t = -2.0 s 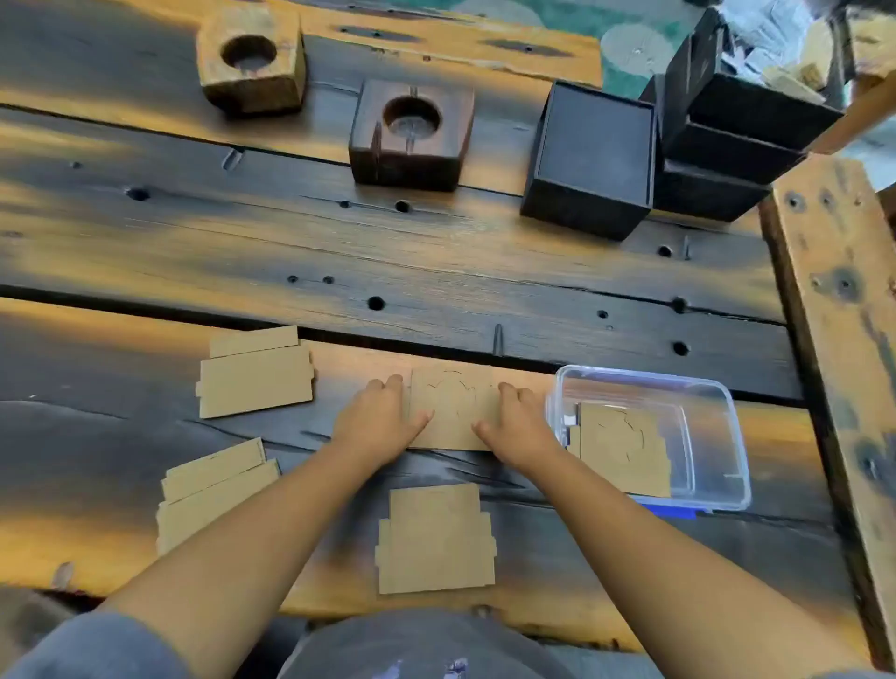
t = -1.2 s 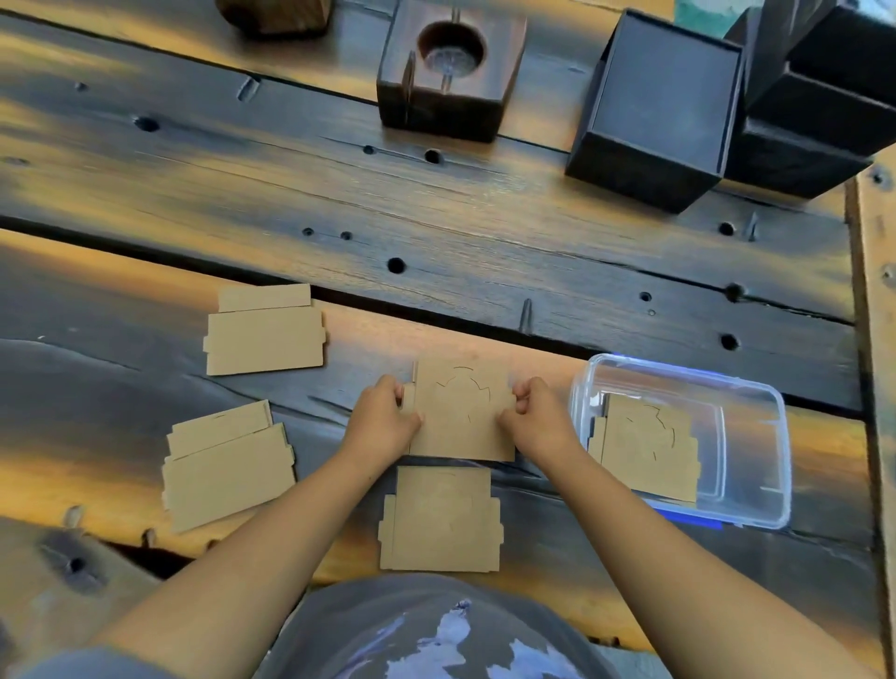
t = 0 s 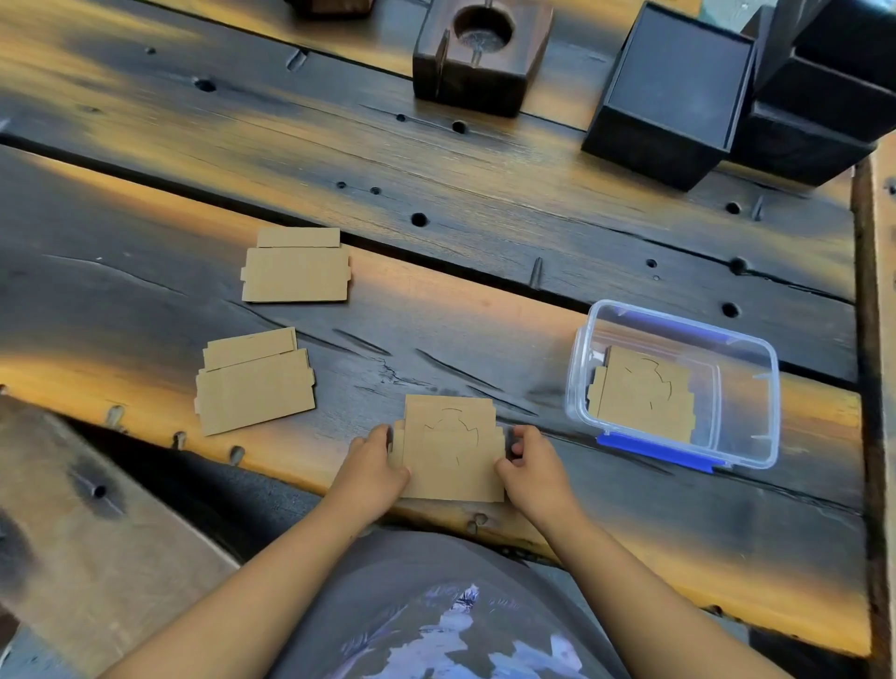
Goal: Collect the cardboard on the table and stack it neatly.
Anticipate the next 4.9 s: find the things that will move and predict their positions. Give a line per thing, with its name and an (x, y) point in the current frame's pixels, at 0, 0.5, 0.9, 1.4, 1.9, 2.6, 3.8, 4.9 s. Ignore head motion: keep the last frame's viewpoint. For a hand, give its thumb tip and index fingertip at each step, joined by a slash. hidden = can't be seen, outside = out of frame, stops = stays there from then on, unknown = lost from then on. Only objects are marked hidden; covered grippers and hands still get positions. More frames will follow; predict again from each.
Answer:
brown cardboard piece with curved cuts: (449, 448) (454, 465) (386, 453) (243, 380) (232, 370) (244, 354) (288, 250) (444, 336)
left hand: (407, 470)/(402, 437) (416, 485)/(403, 470) (353, 476)/(340, 461) (224, 406)/(220, 394) (217, 393)/(203, 384) (235, 372)/(222, 369) (273, 269)/(253, 259) (413, 337)/(402, 335)
right hand: (498, 460)/(506, 433) (501, 465)/(497, 464) (441, 445)/(452, 441) (310, 379)/(317, 368) (297, 373)/(306, 360) (303, 365)/(306, 362) (330, 271)/(355, 262) (479, 354)/(498, 352)

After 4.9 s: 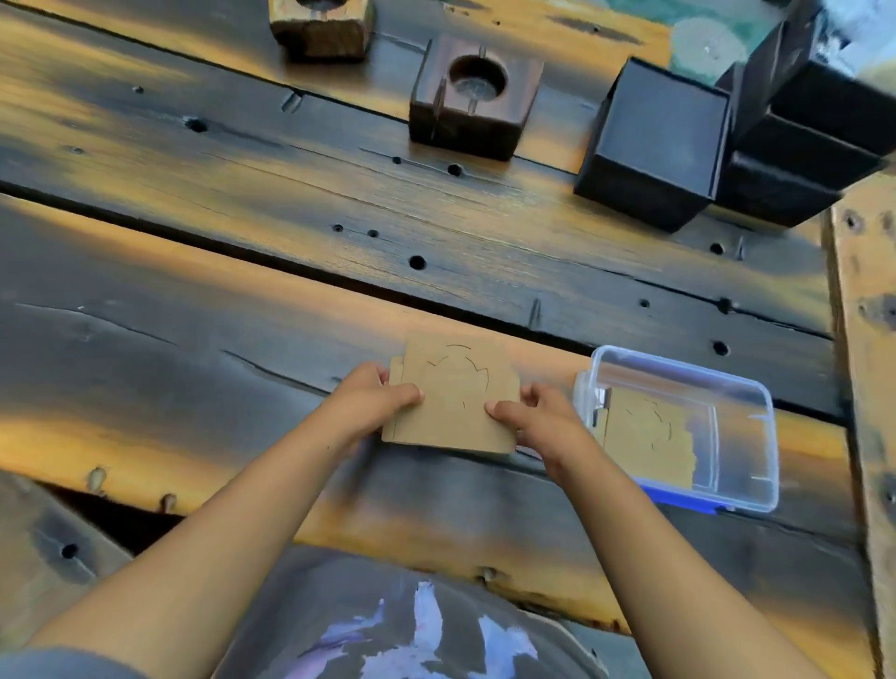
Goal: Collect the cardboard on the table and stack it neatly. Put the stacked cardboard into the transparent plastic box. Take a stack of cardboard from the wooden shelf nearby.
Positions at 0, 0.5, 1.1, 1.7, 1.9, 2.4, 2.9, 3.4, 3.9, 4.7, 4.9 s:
brown cardboard piece with curved cuts: (454, 393) (700, 427) (681, 440) (681, 444) (702, 452) (713, 474) hidden hidden hidden hidden hidden
left hand: (419, 391)/(408, 388) (642, 416)/(615, 402) (624, 433)/(605, 431) (621, 442)/(598, 416) (629, 434)/(625, 429) (834, 654)/(819, 634) outside unknown
right hand: (487, 408)/(504, 402) (712, 440)/(714, 432) (688, 454)/(694, 454) (701, 461)/(704, 450) (737, 477)/(738, 462) outside outside unknown

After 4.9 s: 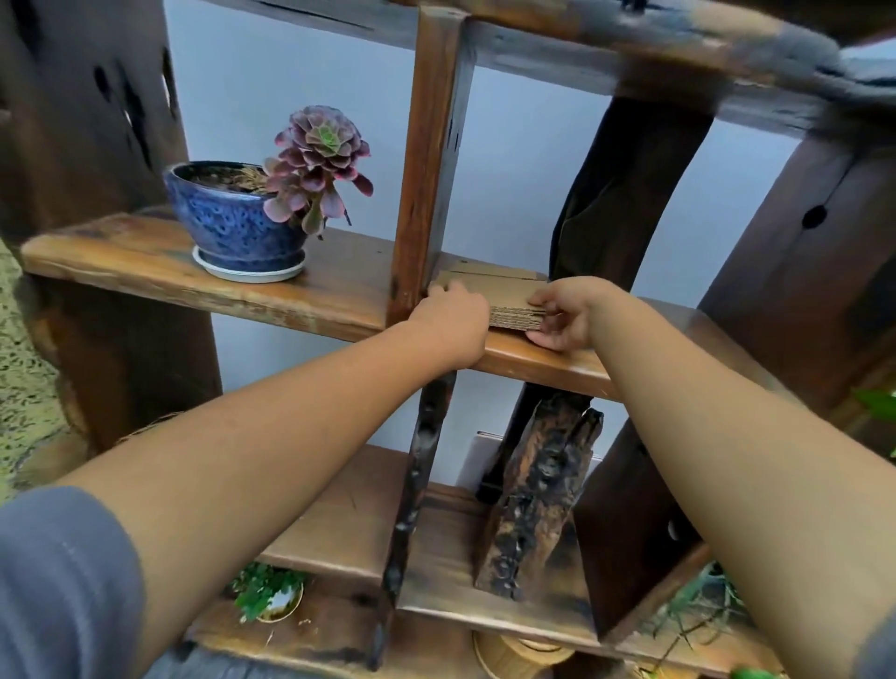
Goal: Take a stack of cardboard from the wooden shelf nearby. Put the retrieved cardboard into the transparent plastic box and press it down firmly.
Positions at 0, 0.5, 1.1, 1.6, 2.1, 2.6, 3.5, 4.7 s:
stack of folded brown cardboard: (493, 294) (522, 314) outside hidden hidden hidden hidden hidden
left hand: (470, 330)/(463, 307) (530, 334)/(489, 315) outside unknown
right hand: (525, 308)/(527, 310) (561, 339)/(560, 334) outside unknown

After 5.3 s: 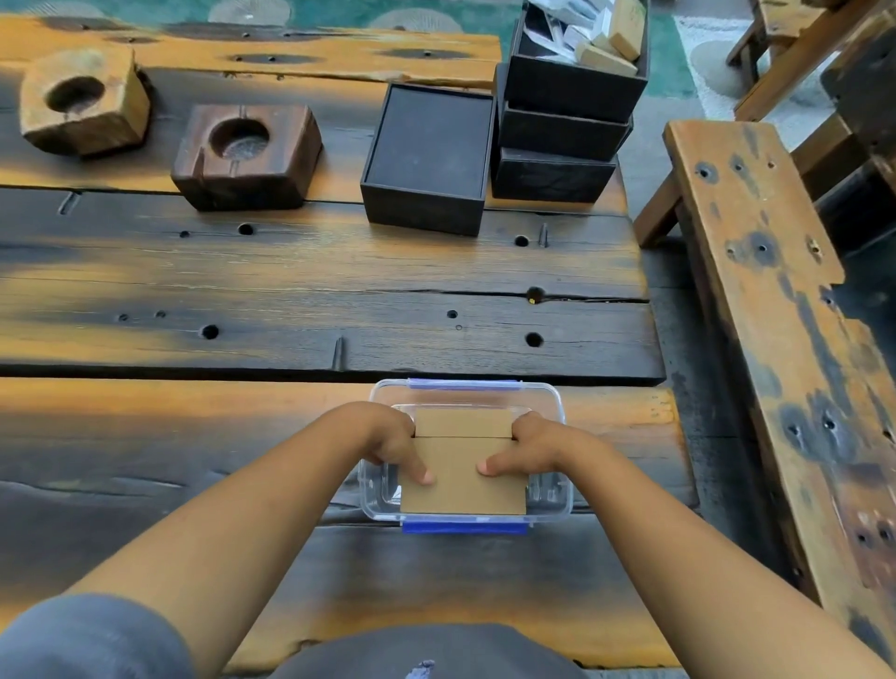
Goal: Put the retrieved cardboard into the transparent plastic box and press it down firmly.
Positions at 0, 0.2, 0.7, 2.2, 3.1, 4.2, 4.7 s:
left hand: (435, 478)/(415, 453) (454, 463)/(408, 446) (458, 463)/(413, 447) (445, 483)/(410, 457) (453, 484)/(397, 450) (438, 469)/(430, 455) (433, 479)/(417, 458)
right hand: (476, 468)/(508, 441) (471, 471)/(510, 437) (467, 466)/(509, 432) (477, 474)/(514, 438) (475, 472)/(525, 443) (473, 459)/(488, 457) (476, 470)/(496, 462)

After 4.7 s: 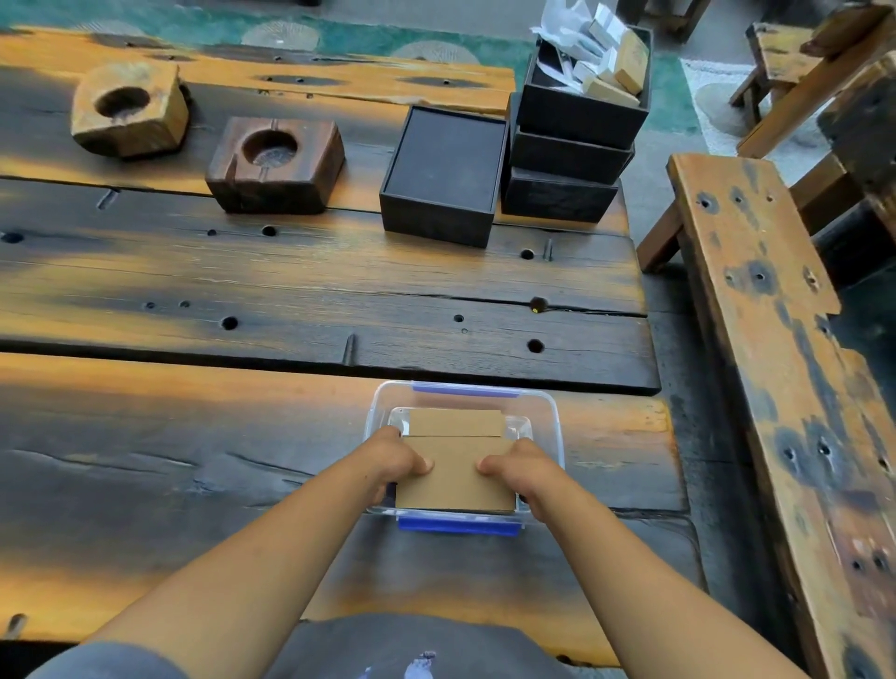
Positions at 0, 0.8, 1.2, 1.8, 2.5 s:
stack of folded brown cardboard: (455, 459) (460, 461) (460, 463) (461, 460) (467, 413)
transparent plastic box with blue clips: (462, 455) (462, 455) (462, 456) (464, 454) (470, 410)
left hand: (433, 466)/(418, 447) (424, 474)/(405, 445) (440, 481)/(404, 457) (453, 472)/(403, 453) (457, 424)/(412, 405)
right hand: (474, 460)/(494, 456) (495, 473)/(501, 446) (469, 474)/(504, 453) (468, 471)/(503, 453) (474, 420)/(509, 404)

